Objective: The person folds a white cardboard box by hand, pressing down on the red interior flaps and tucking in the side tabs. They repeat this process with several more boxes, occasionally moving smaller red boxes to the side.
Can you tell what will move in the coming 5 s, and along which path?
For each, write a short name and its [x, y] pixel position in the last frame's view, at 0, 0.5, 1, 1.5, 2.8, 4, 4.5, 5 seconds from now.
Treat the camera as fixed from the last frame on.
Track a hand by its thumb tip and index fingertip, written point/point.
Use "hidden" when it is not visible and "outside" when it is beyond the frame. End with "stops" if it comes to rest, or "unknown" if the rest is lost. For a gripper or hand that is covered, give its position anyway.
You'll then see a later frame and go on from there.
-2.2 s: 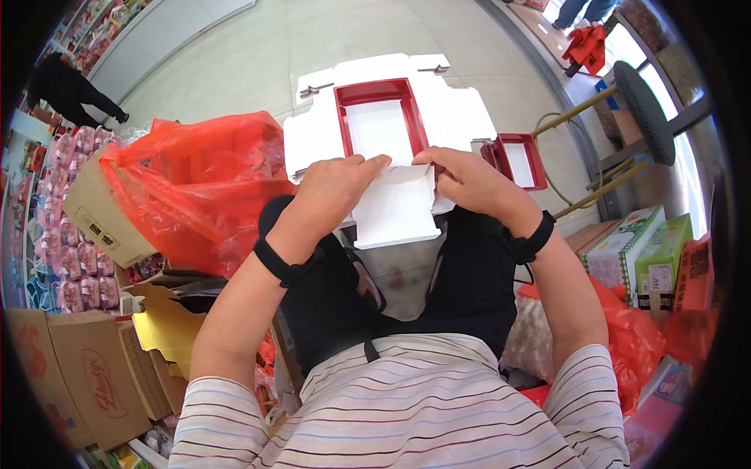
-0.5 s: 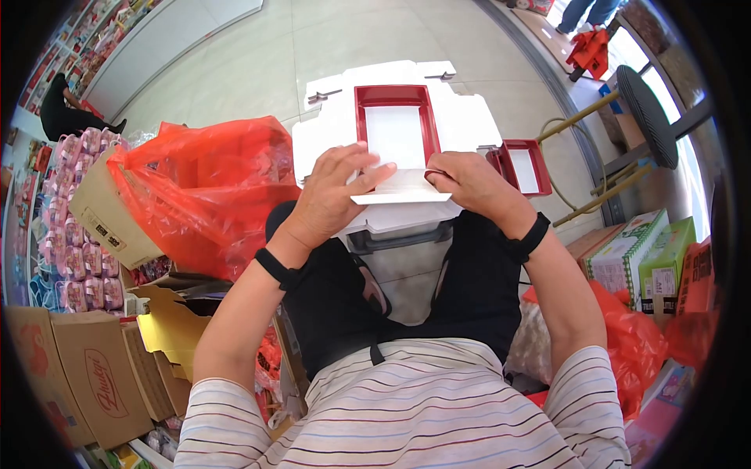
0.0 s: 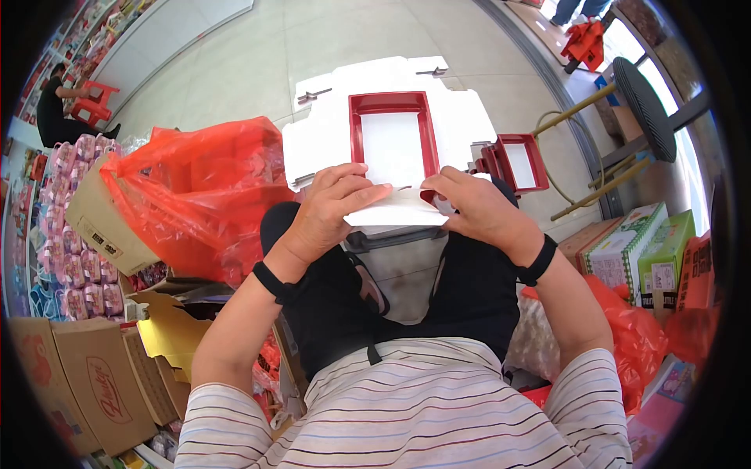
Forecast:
red cardboard tray with white bottom: [393, 149] [393, 142] [393, 138] [394, 142] [415, 141] [541, 156] [540, 158] [529, 157]
left hand: [367, 210]/[389, 187] [372, 195]/[376, 173] [378, 185]/[365, 141] [381, 203]/[386, 185] [377, 201]/[372, 188] [387, 211]/[374, 166] unknown
right hand: [443, 210]/[427, 188] [419, 183]/[433, 185] [415, 184]/[430, 144] [419, 201]/[423, 179] [418, 193]/[424, 187] [515, 179]/[512, 186] [508, 177]/[508, 181] [512, 177]/[511, 178]

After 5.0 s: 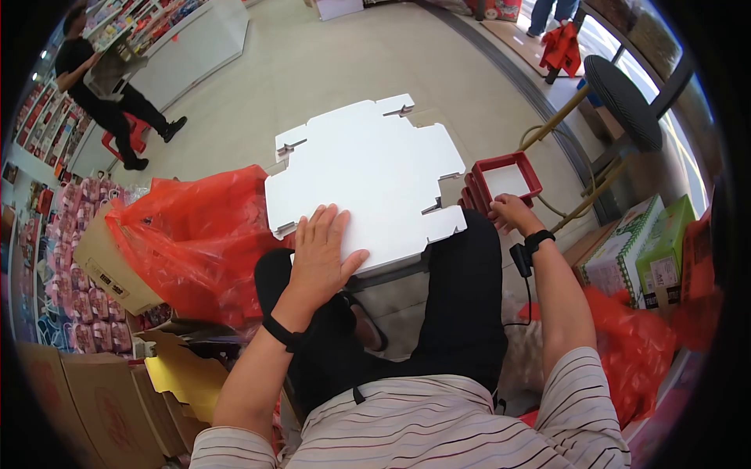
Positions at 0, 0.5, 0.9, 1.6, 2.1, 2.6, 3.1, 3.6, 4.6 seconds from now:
white and red cardboard box blank: [366, 182] [366, 182] [361, 179] [363, 172] [364, 171] [363, 171] [359, 170] [359, 164] [359, 156]
left hand: [365, 254]/[344, 213] [358, 276]/[347, 221] [349, 253]/[346, 232] [338, 213]/[327, 216] [339, 211]/[330, 212] [341, 213]/[322, 209] [350, 230]/[344, 207] [346, 215]/[341, 207] [350, 220]/[348, 192]
right hand: [492, 203]/[493, 203] [436, 246]/[435, 208] [415, 243]/[408, 217] [398, 198]/[408, 190] [396, 195]/[406, 188] [396, 197]/[404, 187] [397, 199]/[404, 187] [392, 205]/[397, 191] [372, 220]/[371, 191]

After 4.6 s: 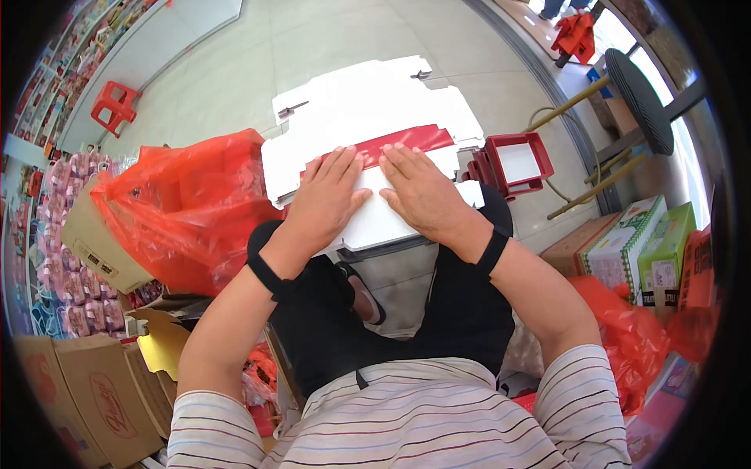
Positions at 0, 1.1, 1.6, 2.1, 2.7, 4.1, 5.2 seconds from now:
white and red cardboard box blank: [370, 121] [377, 110] [375, 122] [335, 139] [382, 145] [367, 136] [365, 130]
left hand: [361, 190]/[359, 159] [377, 165]/[374, 147] [328, 159]/[336, 158] [271, 154]/[277, 153] [326, 156]/[336, 149] [353, 188]/[329, 194] [360, 202]/[355, 182]
right hand: [385, 191]/[385, 160] [455, 163]/[455, 128] [461, 194]/[455, 185] [409, 249]/[418, 192] [398, 229]/[392, 220] [398, 168]/[412, 164] [402, 200]/[404, 170]

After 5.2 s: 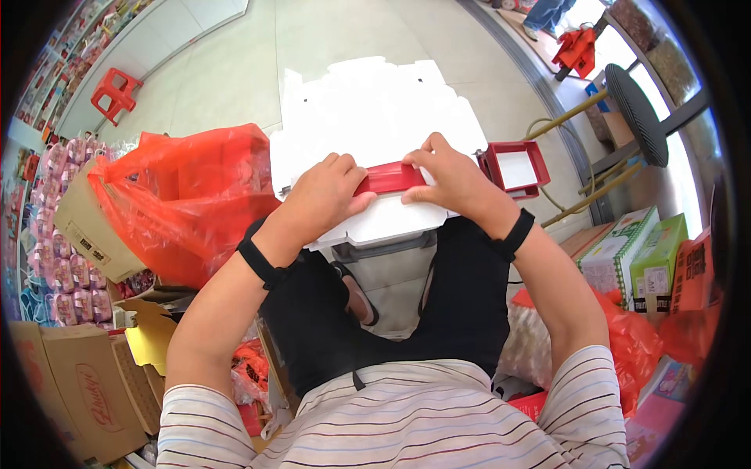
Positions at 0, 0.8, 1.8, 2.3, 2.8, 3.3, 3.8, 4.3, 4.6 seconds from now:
white and red cardboard box blank: [375, 127] [372, 112] [388, 107] [386, 106] [386, 104] [427, 86] [410, 126] [394, 129] [394, 122]
left hand: [366, 197]/[363, 176] [353, 165]/[348, 149] [371, 206]/[365, 169] [354, 201]/[351, 174] [386, 170]/[373, 150] [370, 137]/[369, 124] [317, 123]/[329, 122] [330, 197]/[325, 190] [359, 242]/[368, 204]
right hand: [408, 196]/[411, 167] [405, 158]/[411, 141] [415, 189]/[412, 161] [440, 181]/[437, 157] [459, 178]/[457, 147] [498, 143]/[518, 101] [422, 198]/[417, 190] [402, 210]/[399, 194] [392, 211]/[392, 192]

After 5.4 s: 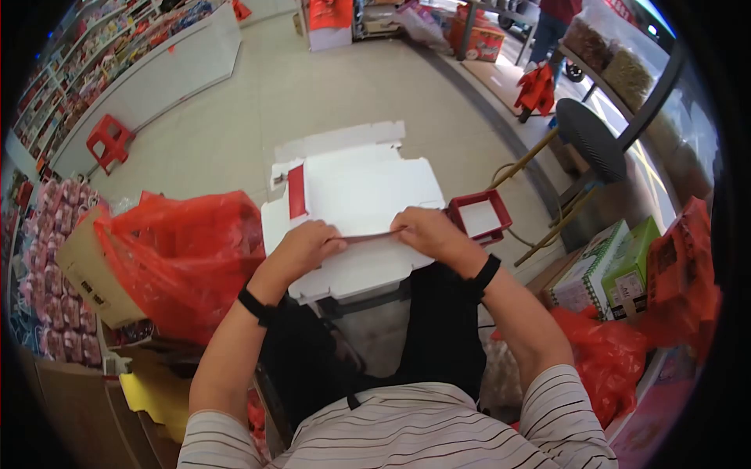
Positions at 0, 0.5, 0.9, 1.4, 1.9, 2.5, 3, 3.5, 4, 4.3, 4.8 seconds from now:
left hand: [341, 245]/[334, 243] [335, 219]/[322, 220] [340, 206]/[324, 210] [338, 203]/[321, 213] [341, 205]/[323, 212] [342, 203]/[323, 214] [341, 206]/[324, 215] [343, 208]/[324, 217] stops
right hand: [397, 233]/[396, 230] [386, 216]/[400, 211] [382, 210]/[398, 207] [382, 211]/[396, 210] [386, 213]/[392, 212] [381, 213]/[388, 212] [384, 216]/[393, 210] [365, 215]/[369, 217] [369, 217]/[375, 217] [375, 219]/[381, 212] [382, 223]/[381, 217]

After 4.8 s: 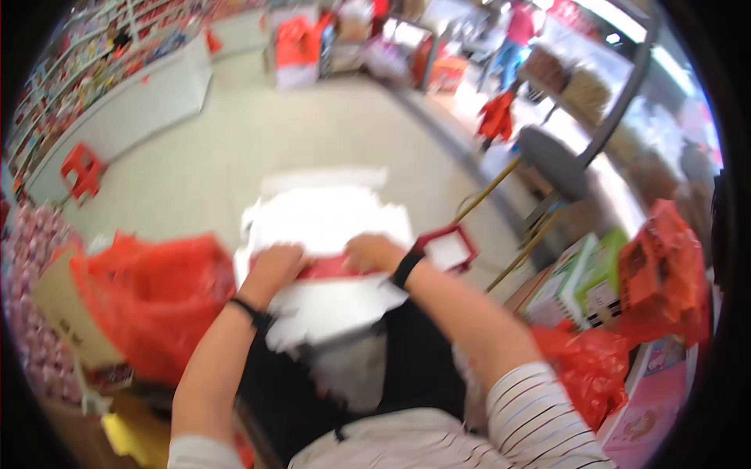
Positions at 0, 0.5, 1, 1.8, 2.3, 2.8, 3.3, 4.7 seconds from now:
white and red cardboard box blank: [323, 225] [321, 223] [322, 224] [322, 225] [329, 242] [324, 240] stops
left hand: [311, 258]/[295, 259] [308, 273]/[301, 258] [304, 286]/[303, 268] [298, 279]/[299, 266] [304, 300]/[309, 290] [311, 283]/[302, 280] [319, 282]/[291, 267] [312, 303]/[301, 275]
right hand: [352, 265]/[351, 259] [347, 267]/[350, 248] [340, 280]/[347, 264] [343, 274]/[348, 266] [358, 292]/[357, 286] [356, 273]/[356, 270] [354, 272]/[356, 254] [378, 303]/[377, 277]

